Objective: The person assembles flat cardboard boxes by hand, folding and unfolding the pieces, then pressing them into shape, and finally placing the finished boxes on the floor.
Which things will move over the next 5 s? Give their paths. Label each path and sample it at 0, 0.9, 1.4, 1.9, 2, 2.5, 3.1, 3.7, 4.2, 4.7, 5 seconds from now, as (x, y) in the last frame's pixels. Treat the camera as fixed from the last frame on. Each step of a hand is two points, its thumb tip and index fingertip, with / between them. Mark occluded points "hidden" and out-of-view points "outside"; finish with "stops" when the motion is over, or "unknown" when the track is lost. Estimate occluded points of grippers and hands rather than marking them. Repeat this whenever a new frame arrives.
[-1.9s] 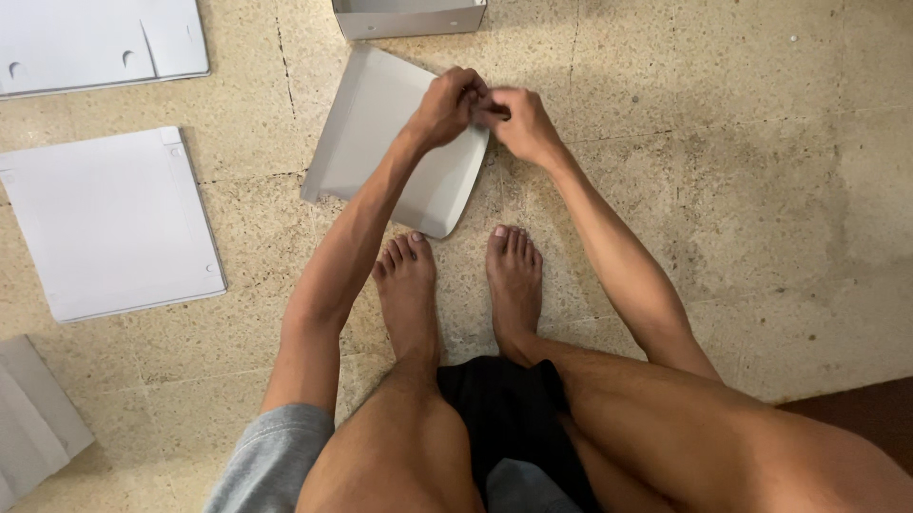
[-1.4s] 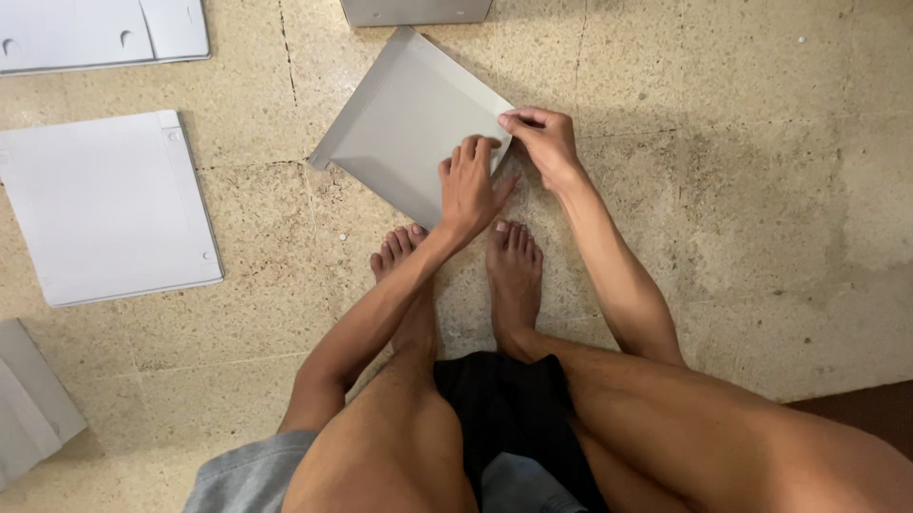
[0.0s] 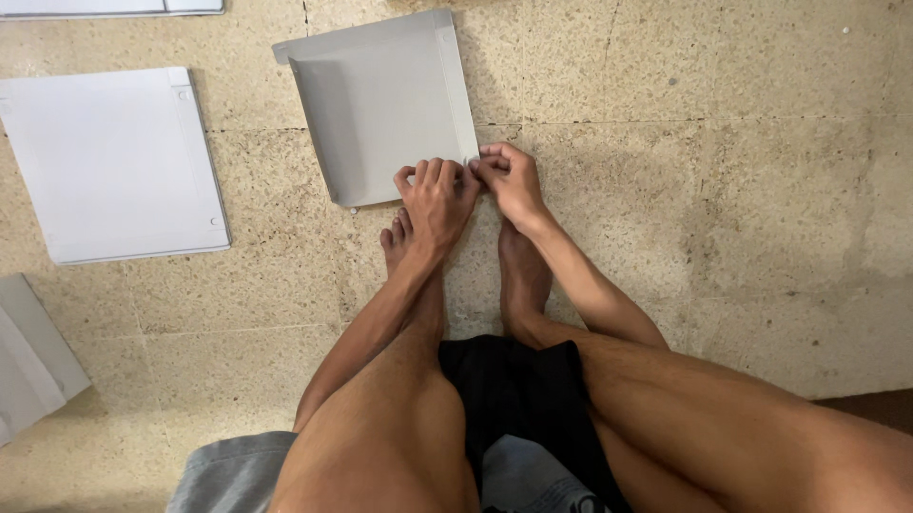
grey cardboard box lid: (382, 114) (372, 118) (369, 123) (364, 123) (365, 126) (356, 139) (353, 126) (343, 115) (344, 114) (347, 129) (349, 137)
left hand: (463, 172)/(458, 179) (450, 170)/(449, 173) (451, 173)/(449, 175) (442, 177)/(434, 185) (444, 177)/(434, 185) (439, 179)/(430, 189) (440, 191)/(437, 181) (435, 183)/(433, 176) (442, 180)/(441, 173) stops
right hand: (470, 163)/(476, 152) (462, 165)/(461, 167) (459, 170)/(457, 172) (457, 179)/(453, 178) (454, 179)/(453, 179) (450, 178)/(449, 183) (445, 180)/(443, 180) (443, 172)/(440, 173) stops

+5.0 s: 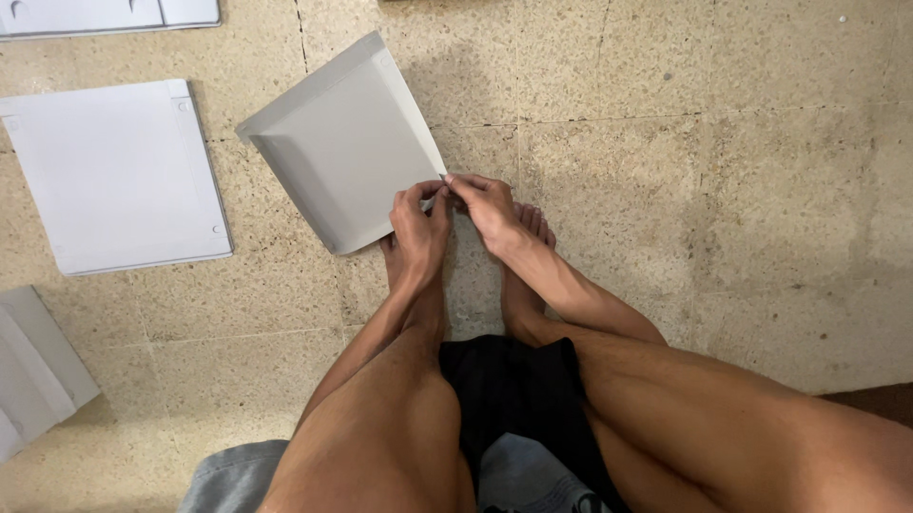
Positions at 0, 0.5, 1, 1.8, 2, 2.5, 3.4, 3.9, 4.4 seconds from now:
grey cardboard box lid: (347, 145) (349, 149) (350, 138) (356, 136) (358, 135) (360, 132) (362, 136) (372, 135) (384, 122)
left hand: (442, 187)/(442, 185) (441, 187)/(444, 181) (439, 184)/(438, 177) (448, 182)/(451, 179) (444, 182)/(450, 178) (438, 178)/(444, 176) (432, 176)/(434, 171) (374, 179)/(367, 162) (364, 213)/(333, 193)
right hand: (436, 174)/(439, 176) (444, 181)/(443, 177) (449, 185)/(443, 181) (451, 177)/(450, 179) (451, 179)/(449, 182) (447, 182)/(453, 183) (444, 192)/(456, 202) (456, 193)/(464, 205) (467, 199)/(479, 169)

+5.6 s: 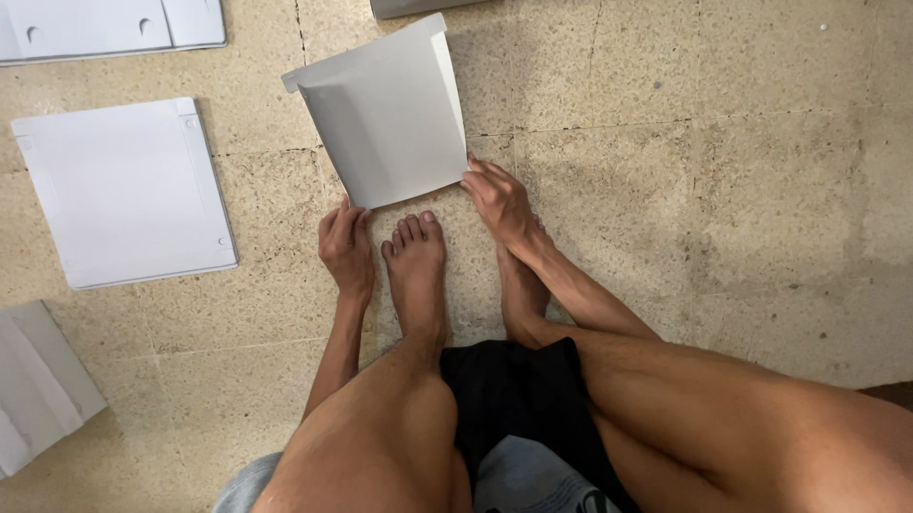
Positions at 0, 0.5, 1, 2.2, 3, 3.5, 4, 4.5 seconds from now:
grey cardboard box lid: (384, 120) (383, 120) (399, 128) (400, 146) (415, 166) (457, 157) (461, 162) (460, 164)
left hand: (367, 211)/(365, 213) (363, 210)/(361, 211) (412, 97)/(415, 81) (454, 66)/(454, 66) (429, 56)/(439, 58) (410, 44)/(419, 44) (450, 111)/(454, 76) (453, 123)/(455, 83)
right hand: (461, 185)/(464, 181) (458, 186)/(461, 185) (477, 114)/(483, 110) (468, 82)/(466, 81) (453, 96)/(458, 99) (437, 116)/(439, 75) (460, 124)/(462, 85) (452, 131)/(460, 93)

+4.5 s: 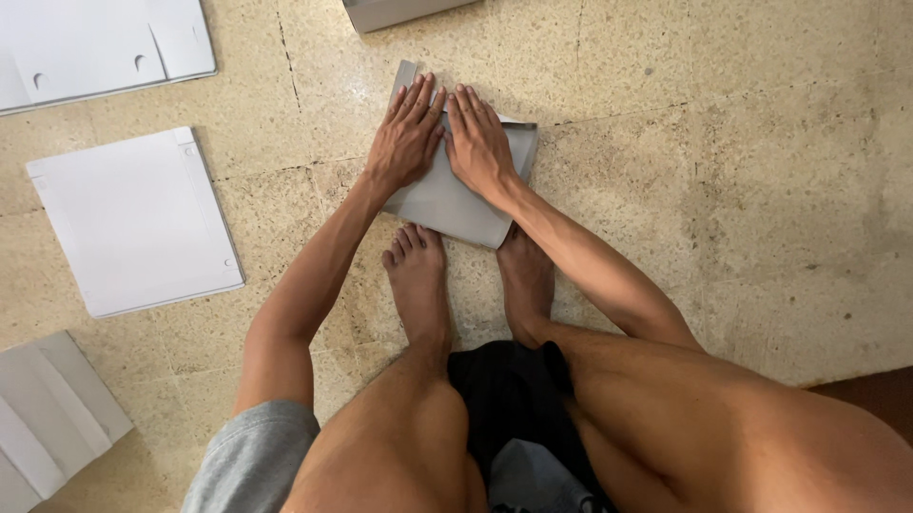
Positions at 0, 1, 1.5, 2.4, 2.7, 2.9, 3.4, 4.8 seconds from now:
grey cardboard box lid: (455, 167) (449, 159) (446, 168) (450, 159) (435, 146) (429, 155) (428, 167) (419, 168)
left hand: (445, 127)/(444, 87) (420, 66)/(428, 69) (423, 84)/(394, 101) (449, 38)/(437, 43) (471, 42)/(471, 47) (483, 76)/(486, 80) (492, 103)/(496, 105) (484, 107)/(480, 101)
right hand: (445, 134)/(450, 95) (468, 86)/(470, 94) (464, 87)/(466, 100) (473, 65)/(474, 85) (490, 56)/(478, 76) (493, 82)/(486, 95) (498, 102)/(474, 100) (483, 100)/(479, 103)

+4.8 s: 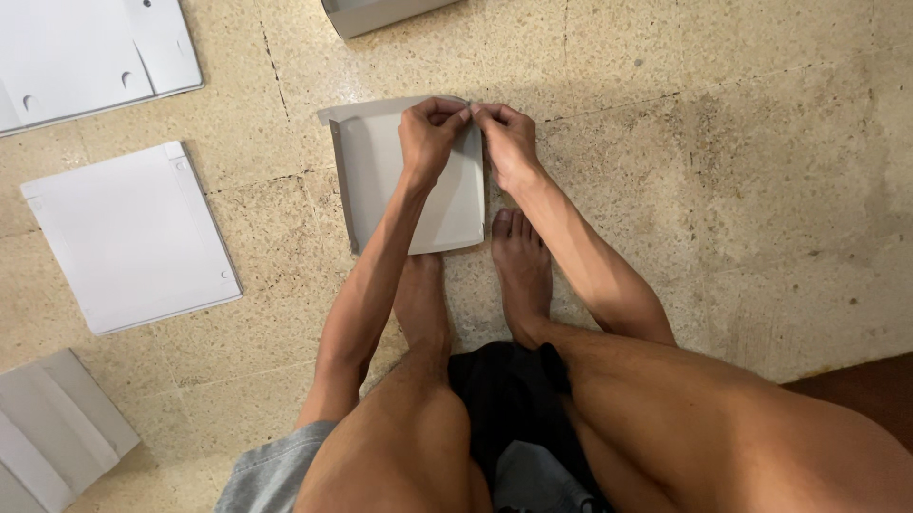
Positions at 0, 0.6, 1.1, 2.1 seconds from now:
left hand: (471, 112)/(467, 106) (458, 114)/(461, 118) (462, 120)/(465, 125) (471, 126)/(459, 112)

